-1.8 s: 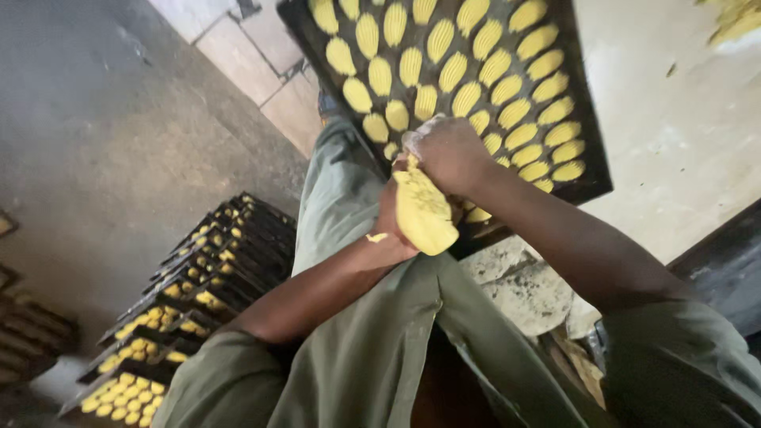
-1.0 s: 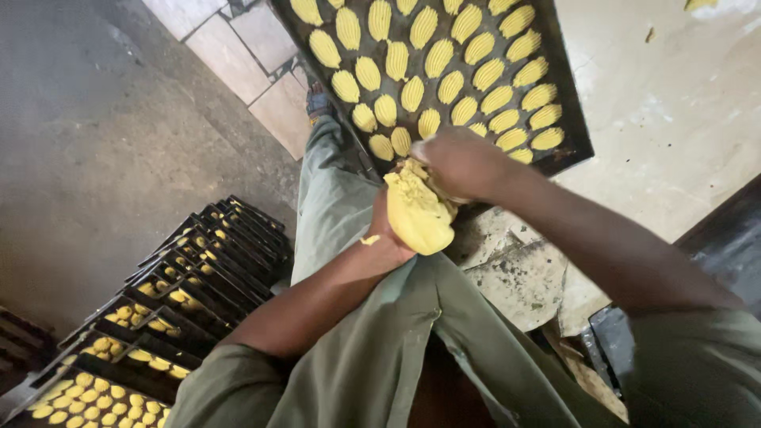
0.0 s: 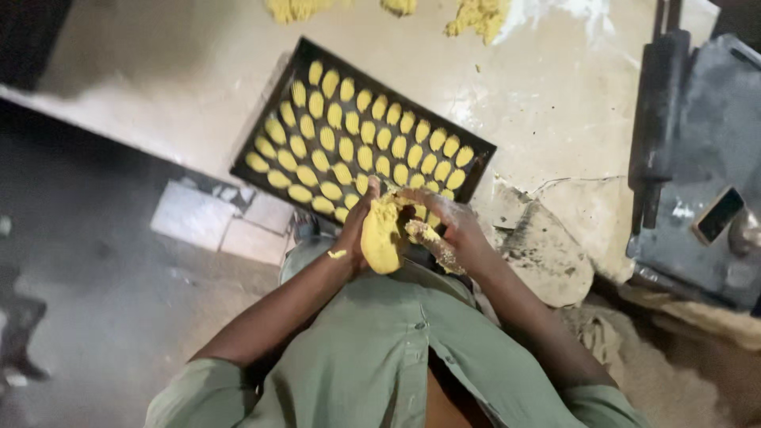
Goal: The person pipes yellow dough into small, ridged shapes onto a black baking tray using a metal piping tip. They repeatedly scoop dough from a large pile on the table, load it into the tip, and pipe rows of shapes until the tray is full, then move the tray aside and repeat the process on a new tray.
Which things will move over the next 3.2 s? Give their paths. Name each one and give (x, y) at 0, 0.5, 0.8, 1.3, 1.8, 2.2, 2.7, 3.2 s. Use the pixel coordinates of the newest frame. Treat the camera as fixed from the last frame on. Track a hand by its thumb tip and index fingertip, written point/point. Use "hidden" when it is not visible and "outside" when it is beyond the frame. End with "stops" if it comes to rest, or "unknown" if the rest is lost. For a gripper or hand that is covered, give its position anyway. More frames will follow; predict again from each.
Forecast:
black baking tray: (363, 140) (363, 140) (363, 140) (363, 140) (360, 166) (423, 329) outside outside
lump of yellow dough: (382, 235) (357, 241) (366, 255) (359, 268) (343, 234) (351, 248) (403, 363) (420, 383)
metal piping tip: hidden hidden hidden hidden hidden hidden (439, 375) (459, 384)
left hand: (372, 182)/(406, 200) (379, 188)/(394, 201) (410, 229)/(423, 262) (389, 234)/(408, 270) (378, 216)/(391, 248) (390, 249)/(387, 279) (429, 362)/(427, 388) (444, 381)/(441, 405)
right hand: (410, 232)/(409, 197) (369, 236)/(395, 191) (401, 228)/(420, 173) (415, 256)/(447, 216) (439, 241)/(442, 240) (372, 425)/(383, 427) outside outside

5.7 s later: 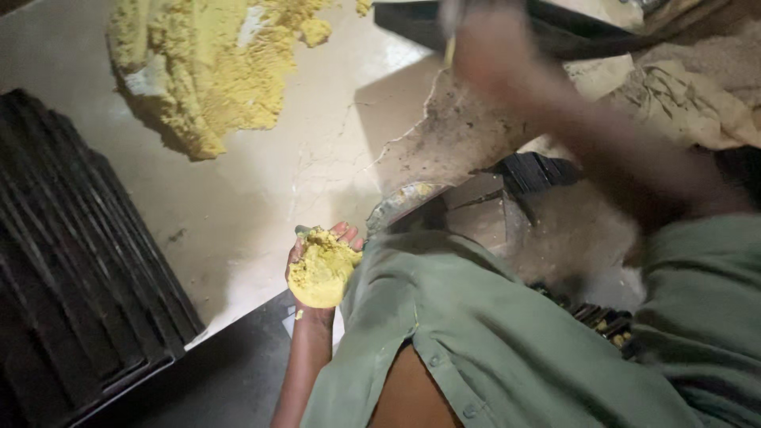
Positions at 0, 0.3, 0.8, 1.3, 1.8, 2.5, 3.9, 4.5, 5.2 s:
black baking tray: (523, 30) (465, 97) (434, 123) (459, 118) stops
lump of yellow dough: (322, 271) (355, 260) (442, 203) (469, 176) (418, 157) (444, 156) (483, 122) (505, 122) (523, 113)
metal piping tip: (302, 232) (335, 221) (412, 171) (434, 142) (384, 136) (412, 137) (448, 103) hidden hidden
left hand: (295, 242)/(324, 227) (327, 228)/(362, 216) (401, 179)/(445, 166) (433, 151)/(450, 145) (391, 136)/(404, 135) (413, 133)/(431, 133) (450, 106)/(465, 103) (470, 102)/(487, 100) (486, 93)/(500, 87)
right hand: (453, 80)/(452, 48) (425, 196)/(421, 177) (532, 84)/(521, 54) (473, 152)/(447, 130) (399, 136)/(400, 130) (420, 129)/(421, 121) (458, 95)/(461, 89) (489, 93)/(481, 87) (498, 83)/(499, 73)

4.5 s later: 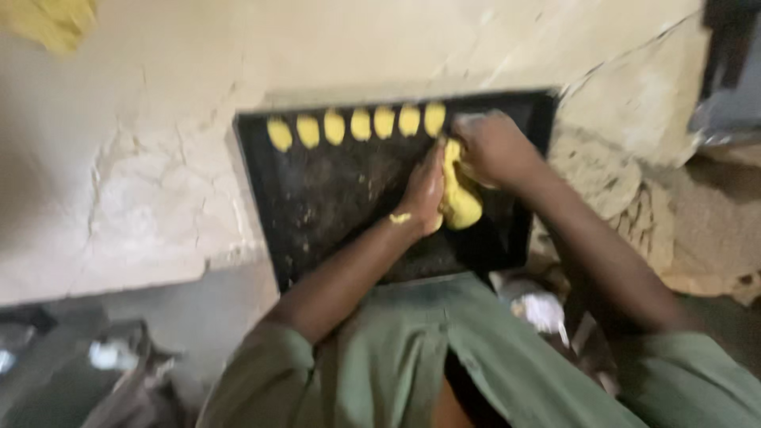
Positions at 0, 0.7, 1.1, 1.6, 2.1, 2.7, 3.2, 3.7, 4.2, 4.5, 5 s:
lump of yellow dough: (459, 196) (488, 193) (500, 195) (497, 202) (420, 217) (382, 296) (398, 264) (411, 246) (336, 216) (340, 189) (361, 212)
metal piping tip: hidden hidden hidden hidden (394, 154) (325, 230) (399, 211) (404, 200) (312, 170) hidden hidden
left hand: (443, 136)/(466, 140) (470, 132)/(493, 129) (489, 129)/(515, 129) (488, 144)/(517, 147) (389, 161)/(414, 156) (328, 301)/(376, 206) (394, 235)/(415, 210) (420, 222)/(419, 195) (322, 179)/(344, 179) (311, 146)/(340, 146) (341, 163)/(365, 159)
right hand: (465, 153)/(464, 136) (488, 138)/(498, 127) (503, 139)/(515, 132) (503, 154)/(513, 148) (437, 243)/(440, 184) (454, 372)/(412, 216) (430, 215)/(440, 168) (445, 232)/(436, 159) (355, 195)/(329, 164) (321, 148)/(319, 143) (338, 156)/(337, 150)

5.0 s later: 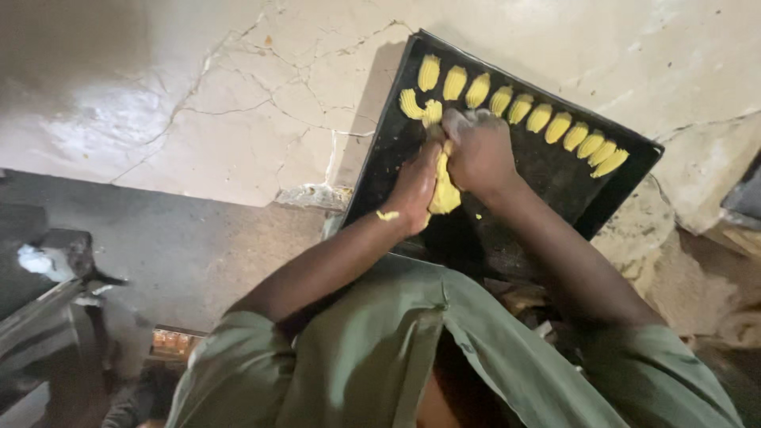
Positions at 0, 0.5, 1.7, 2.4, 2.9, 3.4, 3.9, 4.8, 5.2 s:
lump of yellow dough: (444, 190) (461, 196) (502, 207) (520, 224) (537, 227) (542, 232) (560, 215) (433, 200) (431, 193)
metal piping tip: hidden hidden hidden hidden hidden hidden (560, 164) (416, 160) (415, 141)
left hand: (437, 137)/(456, 140) (461, 144)/(479, 151) (504, 161)/(523, 169) (524, 178)/(534, 183) (546, 187)/(553, 198) (573, 192)/(581, 212) (553, 178)/(571, 180) (418, 162)/(437, 160) (417, 140)/(439, 138)
right hand: (448, 130)/(452, 123) (474, 165)/(474, 146) (520, 178)/(524, 170) (541, 190)/(547, 184) (556, 206)/(562, 203) (568, 211)/(576, 210) (597, 251)/(623, 193) (457, 175)/(439, 149) (429, 144)/(434, 135)

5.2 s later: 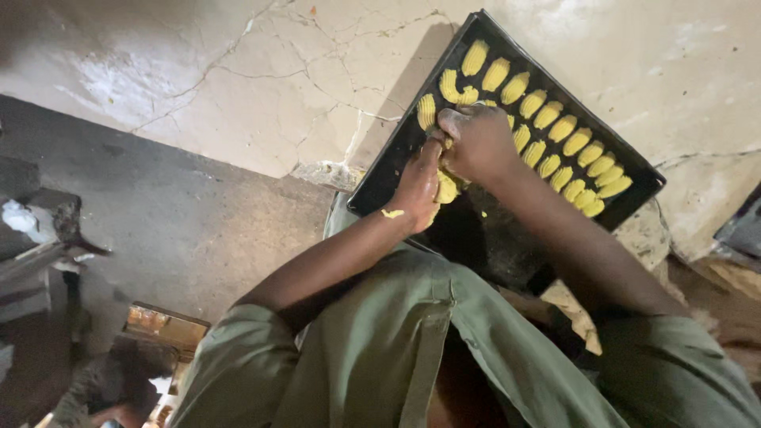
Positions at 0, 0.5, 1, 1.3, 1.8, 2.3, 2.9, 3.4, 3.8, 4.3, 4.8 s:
lump of yellow dough: (445, 188) (462, 195) (484, 193) (485, 215) (507, 214) (515, 243) (512, 253) (522, 257) (514, 273) (508, 268) (498, 247)
metal piping tip: (435, 136) (453, 152) (479, 153) hidden hidden hidden hidden hidden hidden hidden (540, 180)
left hand: (437, 134)/(458, 136) (455, 152)/(476, 159) (478, 156)/(497, 158) (482, 175)/(500, 181) (503, 176)/(521, 182) (519, 190)/(534, 197) (525, 215)/(535, 222) (531, 223)/(541, 233) (540, 238)/(548, 257) (535, 234)/(545, 252) (540, 192)/(542, 189)
right hand: (450, 138)/(456, 130) (469, 172)/(473, 161) (488, 180)/(492, 169) (498, 194)/(497, 182) (518, 198)/(520, 190) (530, 214)/(539, 205) (534, 235)/(539, 229) (542, 256)/(552, 245) (535, 268)/(543, 262) (534, 251)/(545, 249) (548, 292)/(585, 225)

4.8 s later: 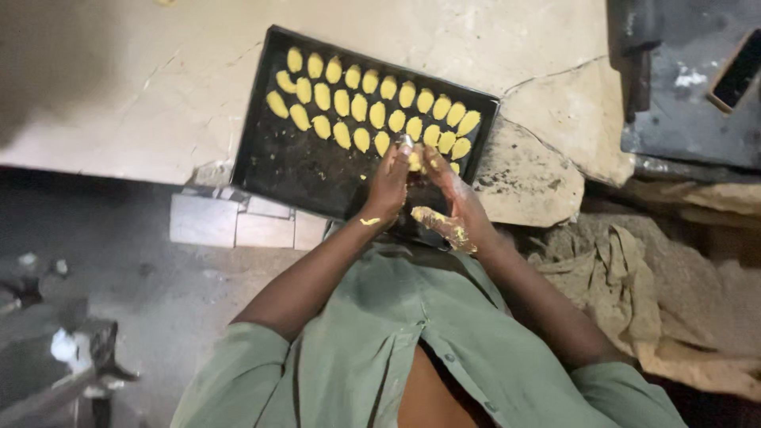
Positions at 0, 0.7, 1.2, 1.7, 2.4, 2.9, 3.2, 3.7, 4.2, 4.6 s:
lump of yellow dough: (404, 216) (348, 168) (333, 173) (350, 175) (374, 185) (385, 195) (372, 198) (351, 205) (328, 212) (326, 183)
metal piping tip: (405, 143) (341, 131) (340, 141) (350, 141) (379, 142) (385, 162) (351, 162) (327, 134) (329, 140) (332, 145)
left hand: (405, 149)/(418, 153) (342, 139)/(361, 142) (329, 145)/(352, 153) (341, 143)/(365, 152) (374, 145)/(395, 155) (387, 163)/(398, 172) (370, 184)/(360, 170) (332, 158)/(343, 139) (344, 182)/(364, 194) (325, 147)/(348, 165)
right hand: (414, 213)/(428, 149) (343, 191)/(348, 144) (321, 197)/(350, 147) (315, 198)/(355, 148) (387, 200)/(396, 149) (394, 211)/(399, 159) (332, 215)/(342, 134) (303, 187)/(343, 128) (308, 212)/(344, 108) (333, 172)/(363, 103)

